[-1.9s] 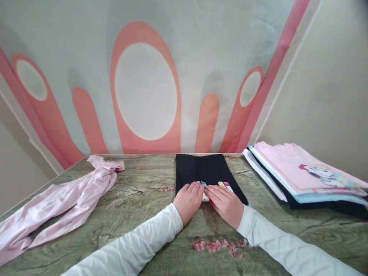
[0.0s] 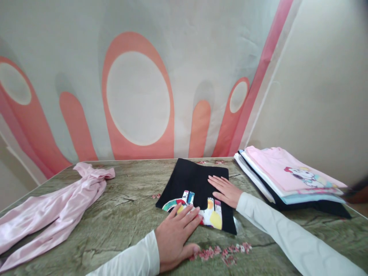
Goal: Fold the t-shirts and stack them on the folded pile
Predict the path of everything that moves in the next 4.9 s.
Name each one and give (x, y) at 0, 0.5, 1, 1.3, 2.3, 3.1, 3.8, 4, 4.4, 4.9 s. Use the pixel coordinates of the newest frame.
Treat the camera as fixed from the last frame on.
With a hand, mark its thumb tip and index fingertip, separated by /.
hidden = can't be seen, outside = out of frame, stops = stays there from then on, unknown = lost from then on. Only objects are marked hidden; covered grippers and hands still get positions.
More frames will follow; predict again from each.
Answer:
black t-shirt with colorful print: (199, 192) (199, 194) (199, 194) (199, 194) (199, 194) (200, 193) (192, 190) (193, 197) (191, 193) (188, 184)
left hand: (202, 252)/(204, 219) (190, 232)/(189, 204) (192, 240)/(187, 207) (192, 239)/(187, 206) (190, 236)/(187, 205) (223, 222)/(224, 207) (153, 190)/(164, 181) (181, 213)/(186, 194) (214, 226)/(218, 210) (203, 203)/(208, 193)
right hand: (214, 194)/(208, 181) (201, 180)/(197, 170) (177, 176)/(174, 169) (181, 168)/(181, 162) (218, 164)/(217, 163) (218, 174)/(218, 171) (217, 202)/(220, 203) (212, 207)/(227, 213) (225, 176)/(210, 169) (219, 178)/(209, 175)

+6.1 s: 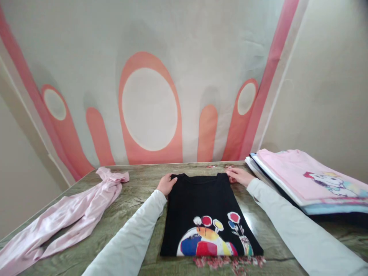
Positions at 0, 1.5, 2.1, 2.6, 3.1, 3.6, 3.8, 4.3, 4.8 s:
black t-shirt with colorful print: (206, 213) (206, 209) (202, 209) (201, 206) (201, 208) (205, 206) stops
left hand: (180, 177)/(178, 175) (174, 177)/(174, 178) (173, 176)/(175, 175) (173, 173)/(173, 174) (171, 173)/(171, 175) (175, 178)/(173, 180) stops
right hand: (226, 172)/(224, 173) (223, 176)/(224, 172) (186, 177)/(185, 174) (183, 172)/(183, 167) (183, 175)/(181, 172) (216, 166)/(216, 165) (230, 176)/(231, 174) (223, 175)/(225, 170) (223, 176)/(224, 168)

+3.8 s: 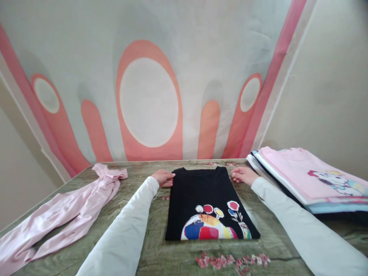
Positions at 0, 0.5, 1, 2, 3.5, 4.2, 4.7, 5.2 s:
left hand: (177, 175)/(175, 177) (178, 177)/(176, 178) (177, 174)/(173, 176) (177, 182)/(173, 170) (169, 175)/(173, 166) (187, 199)/(183, 185) (214, 243)/(213, 207) (215, 240)/(212, 207)
right hand: (232, 173)/(233, 172) (225, 172)/(226, 168) (225, 173)/(225, 166) (229, 171)/(227, 168) (224, 174)/(225, 166) (227, 181)/(230, 172) (219, 220)/(214, 196) (223, 237)/(216, 207)

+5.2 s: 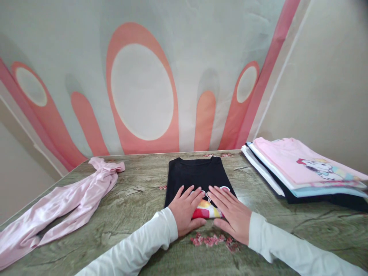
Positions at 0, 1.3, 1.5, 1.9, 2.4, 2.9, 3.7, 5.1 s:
black t-shirt with colorful print: (200, 186) (200, 186) (200, 186) (199, 190) (199, 191) (197, 190) (200, 190) (206, 194)
left hand: (208, 223)/(205, 194) (183, 179)/(184, 169) (183, 170)/(184, 161) (170, 161)/(174, 160) (172, 162)/(173, 163) (171, 162)/(171, 163) (177, 165)/(177, 159) (176, 165)/(175, 164)
right hand: (215, 220)/(210, 195) (206, 178)/(205, 166) (206, 178)/(205, 166) (206, 177)/(205, 167) (189, 163)/(188, 163) (179, 160)/(180, 162) (196, 182)/(196, 170) (245, 196)/(246, 199)

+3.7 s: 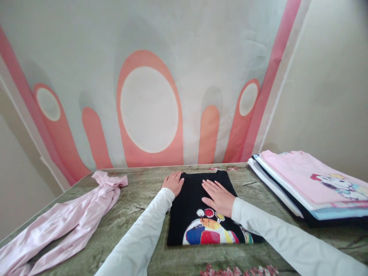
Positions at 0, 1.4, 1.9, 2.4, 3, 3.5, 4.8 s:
black t-shirt with colorful print: (208, 208) (216, 213) (218, 211) (277, 175) (322, 173) (318, 176) (318, 176)
pink t-shirt with bunny drawings: (68, 221) (68, 221) (68, 221) (68, 221) (68, 221) (68, 221) (186, 231)
left hand: (182, 179)/(182, 172) (182, 179)/(181, 178) (189, 179)/(192, 179) (228, 147)/(234, 147) (258, 153)/(267, 157) (241, 194)/(239, 193) (185, 218)/(184, 199)
right hand: (204, 199)/(202, 185) (259, 217)/(261, 220) (256, 210)/(249, 208) (329, 171)/(318, 162) outside (310, 174)/(306, 166) (223, 197)/(219, 185)

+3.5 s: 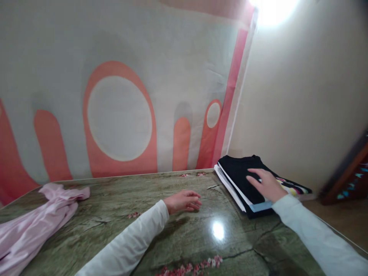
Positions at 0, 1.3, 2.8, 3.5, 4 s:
pink t-shirt with bunny drawings: (35, 226) (132, 242) (155, 237) (161, 198) (151, 205)
left hand: (198, 198)/(199, 198) (143, 226)/(145, 208) (104, 207)/(109, 198) (96, 174)/(97, 168) (84, 116)/(88, 108)
right hand: (249, 178)/(248, 172) (186, 202)/(183, 192) (184, 218)/(184, 212) (210, 169)/(209, 165) (231, 161)/(227, 152)

